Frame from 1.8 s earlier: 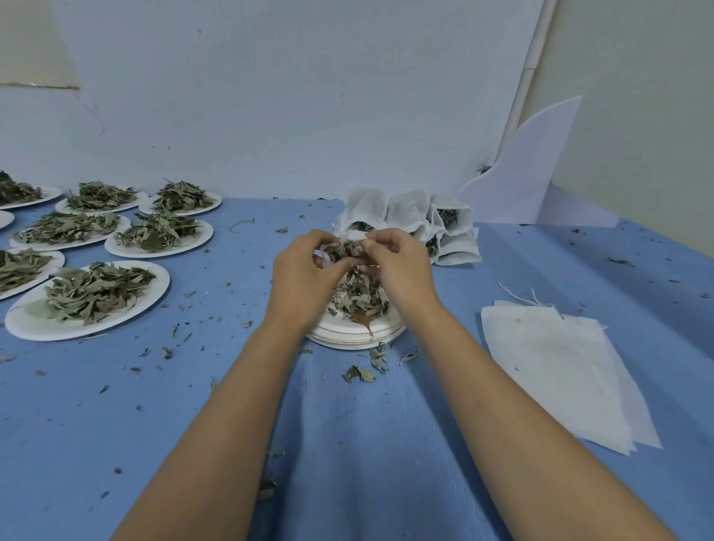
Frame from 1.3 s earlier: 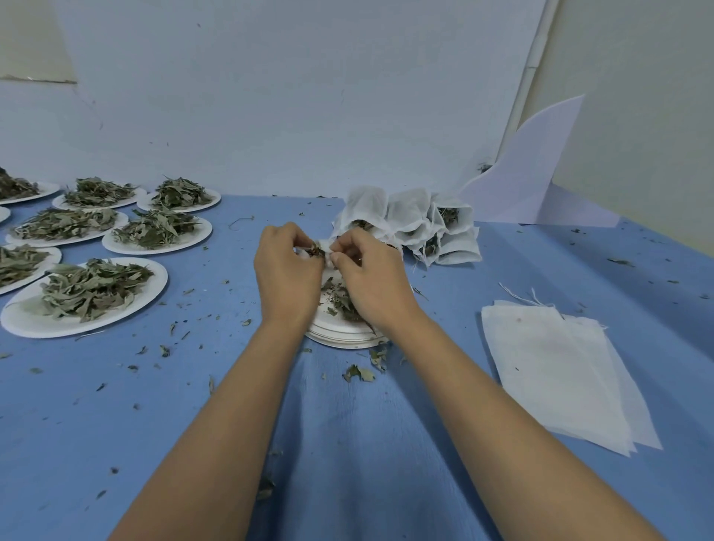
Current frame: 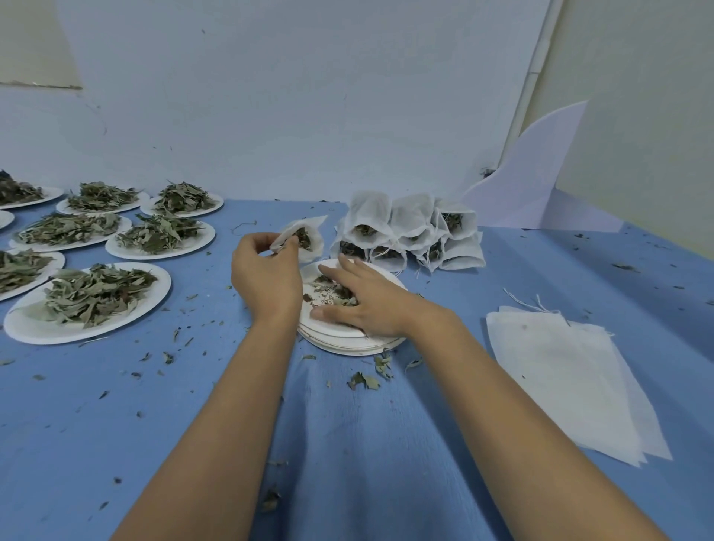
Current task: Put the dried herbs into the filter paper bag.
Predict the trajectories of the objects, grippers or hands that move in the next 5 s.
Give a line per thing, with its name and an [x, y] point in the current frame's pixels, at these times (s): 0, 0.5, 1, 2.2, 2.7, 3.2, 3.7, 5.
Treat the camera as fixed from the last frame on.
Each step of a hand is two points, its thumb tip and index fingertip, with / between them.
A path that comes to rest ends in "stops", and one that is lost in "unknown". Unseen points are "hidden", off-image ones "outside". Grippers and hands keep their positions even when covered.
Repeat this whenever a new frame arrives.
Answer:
white filter paper bag: [302, 238] [262, 219] [275, 233] [303, 247] [323, 235] [319, 230] [300, 236] [314, 240]
bunch of dried herbs: [335, 291] [338, 300] [345, 292] [336, 291] [338, 265] [366, 266] [362, 275] [341, 299]
left hand: [287, 235]/[277, 235] [246, 222]/[235, 226] [252, 232]/[248, 239] [279, 241]/[279, 248] [308, 238]/[309, 239] [379, 270]/[369, 244] [363, 257]/[352, 244] [299, 244]/[287, 240]
right hand: [312, 310]/[319, 262] [322, 284]/[323, 280] [324, 307]/[325, 256] [350, 291]/[345, 296] [343, 257]/[340, 242] [367, 252]/[367, 239] [360, 250]/[349, 250] [349, 247]/[345, 248]

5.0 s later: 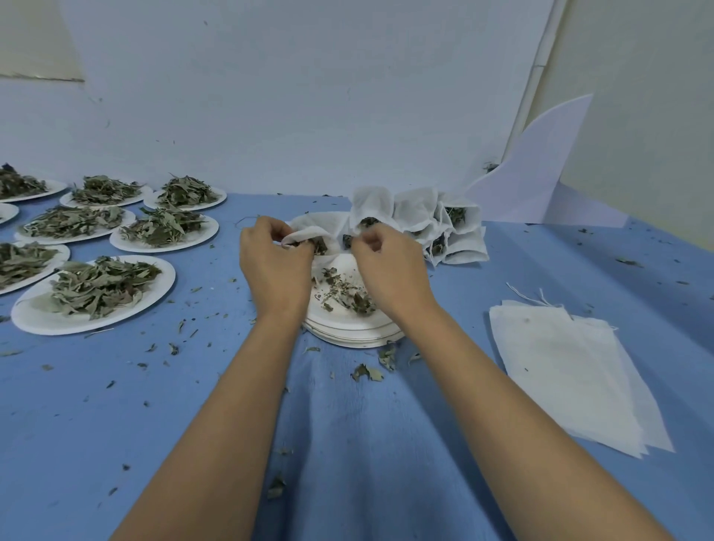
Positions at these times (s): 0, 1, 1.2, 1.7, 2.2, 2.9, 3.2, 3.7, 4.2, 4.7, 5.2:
white filter paper bag: [318, 233] [272, 236] [265, 226] [292, 225] [272, 220] [269, 220] [296, 230] [317, 250] [310, 255] [311, 256] [318, 257]
bunch of dried herbs: [345, 292] [319, 271] [300, 279] [342, 281] [345, 298] [335, 287] [347, 299] [343, 291] [359, 295] [351, 288] [358, 283]
left hand: [303, 237]/[291, 233] [258, 234]/[243, 230] [249, 231]/[232, 224] [276, 224]/[261, 219] [258, 217]/[241, 219] [252, 217]/[237, 215] [281, 222]/[265, 222] [304, 226]/[291, 239] [297, 233]/[287, 242] [294, 238]/[285, 243] [304, 239]/[295, 244]
right hand: [353, 240]/[348, 241] [293, 272]/[310, 243] [294, 285]/[294, 266] [316, 278]/[315, 258] [340, 274]/[339, 280] [327, 280]/[319, 286] [336, 278]/[338, 248] [328, 288]/[313, 275] [349, 276]/[346, 263] [328, 291]/[341, 288] [352, 258]/[348, 264]

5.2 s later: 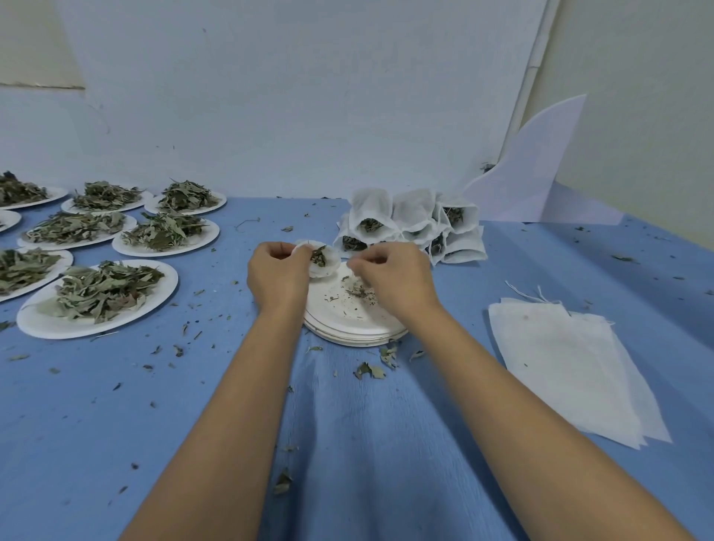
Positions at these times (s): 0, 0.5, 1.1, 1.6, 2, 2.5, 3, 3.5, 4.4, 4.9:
white filter paper bag: [319, 258] [376, 237] [346, 239] [336, 245] [315, 243] [324, 237] [354, 236] [351, 243] [353, 251] [355, 243]
bunch of dried herbs: [359, 283] hidden hidden [340, 254] [318, 246] [326, 244] [338, 247] [350, 250] [355, 256] [351, 247]
left hand: [305, 240]/[296, 246] [385, 245]/[378, 234] [353, 239]/[345, 237] [327, 239]/[322, 242] [301, 233]/[292, 236] [316, 228]/[299, 227] [344, 231]/[331, 230] [345, 246]/[334, 241] [351, 244]/[339, 238] [352, 249]/[339, 233]
right hand: [353, 259]/[349, 265] [379, 227]/[376, 228] [371, 220]/[349, 233] [354, 243]/[349, 240] [361, 278]/[361, 269] [360, 294]/[356, 299] [357, 245]/[370, 230] [373, 246]/[366, 228] [360, 236]/[355, 248] [362, 236]/[366, 227]

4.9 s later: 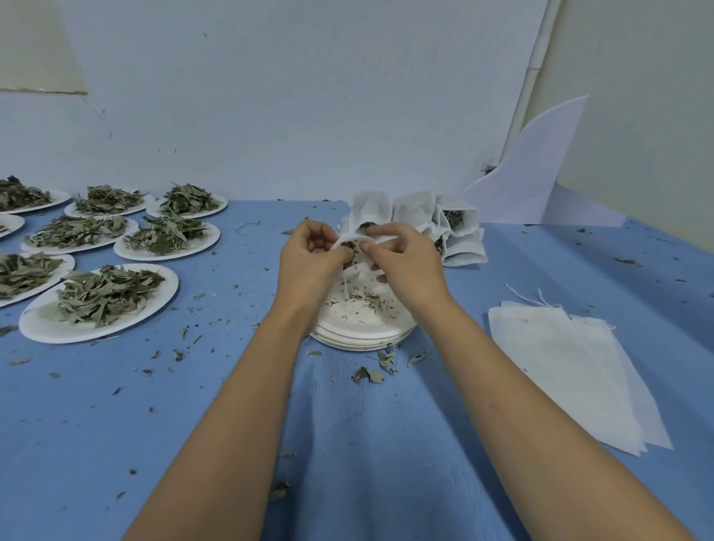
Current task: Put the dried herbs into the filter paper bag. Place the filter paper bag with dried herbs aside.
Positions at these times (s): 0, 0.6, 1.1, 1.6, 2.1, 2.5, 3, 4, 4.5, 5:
white filter paper bag: [354, 248] [347, 207] [395, 187] [405, 190] [405, 192] [401, 203] stops
white filter paper bag: [560, 370] [560, 370] [560, 370] [560, 370] [560, 370] [560, 370] [569, 361] [333, 203] [337, 236] [341, 235]
bunch of dried herbs: [349, 251] [345, 210] [379, 203] [404, 198] [401, 212] [399, 223] stops
left hand: [350, 253]/[338, 238] [331, 203]/[327, 189] [364, 193]/[373, 178] [371, 202]/[389, 187] [387, 214]/[396, 212] [484, 262]/[489, 261] [498, 310]/[486, 300] [325, 206]/[315, 197] [325, 236]/[323, 232] [334, 248]/[329, 242]
right hand: [361, 240]/[365, 231] [350, 202]/[356, 196] [417, 192]/[413, 181] [433, 206]/[423, 196] [409, 217]/[402, 207] [516, 212]/[491, 218] [530, 242]/[509, 244] [355, 211]/[351, 178] [355, 242]/[345, 223] [361, 242]/[363, 242]

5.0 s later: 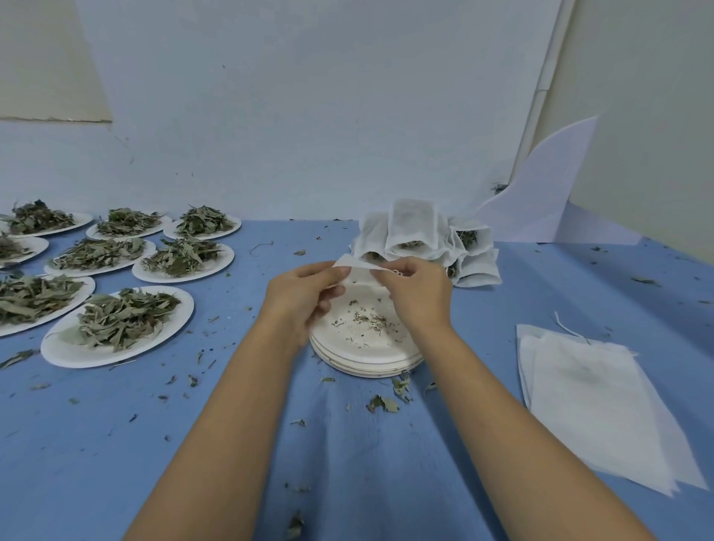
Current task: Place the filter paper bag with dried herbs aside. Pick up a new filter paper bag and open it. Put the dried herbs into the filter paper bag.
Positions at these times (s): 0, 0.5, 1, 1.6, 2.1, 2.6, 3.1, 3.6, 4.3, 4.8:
white filter paper bag: [357, 265] [342, 268] [350, 262] [350, 256] [338, 268] [258, 243] [112, 231] [131, 231] [239, 238] [328, 258]
white paper plate: [118, 328] [118, 328] [118, 328] [118, 328] [118, 328] [118, 328] [145, 326] [203, 318] [311, 296] [381, 318]
bunch of dried herbs: [125, 317] [125, 317] [125, 317] [125, 317] [125, 317] [125, 317] [162, 316] [211, 308] [313, 287] [377, 308]
left hand: [347, 272]/[342, 266] [322, 253]/[320, 267] [334, 254]/[330, 259] [328, 262]/[332, 246] [322, 253]/[321, 257] [242, 246]/[252, 233] [96, 238]/[103, 221] [117, 236]/[124, 225] [212, 240]/[222, 230] [293, 271]/[306, 270]
right hand: [374, 265]/[376, 266] [359, 269]/[364, 270] [356, 273]/[367, 269] [366, 252]/[377, 252] [362, 270]/[349, 264] [281, 258]/[273, 247] [179, 305]/[188, 316] [254, 308]/[255, 308] [371, 286]/[367, 286] [435, 289]/[447, 302]

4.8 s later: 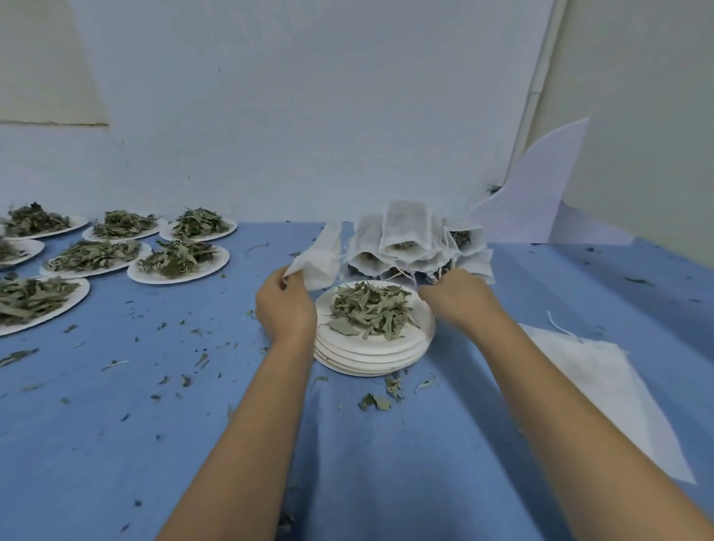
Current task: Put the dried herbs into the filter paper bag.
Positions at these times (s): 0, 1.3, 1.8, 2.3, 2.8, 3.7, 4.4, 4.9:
white filter paper bag: [319, 258] [304, 252] [307, 270] [298, 261] [305, 263] [310, 263] [324, 261] [335, 259]
white paper plate: [374, 318] [360, 326] stops
bunch of dried herbs: [371, 308] [342, 309] [332, 310] [341, 301] [339, 307] [341, 307] [349, 290] [369, 295]
left hand: [286, 271]/[299, 270] [269, 266]/[286, 261] [271, 274]/[273, 243] [267, 284]/[272, 260] [274, 286]/[281, 261] [288, 274]/[285, 260] [327, 271]/[342, 276] [355, 286]/[360, 278]
right hand: [428, 289]/[440, 302] [346, 306]/[349, 318] [357, 309]/[336, 296] [322, 306]/[340, 299] [354, 317]/[350, 316] [360, 312]/[341, 301] [352, 291]/[339, 270] [371, 296]/[354, 283]

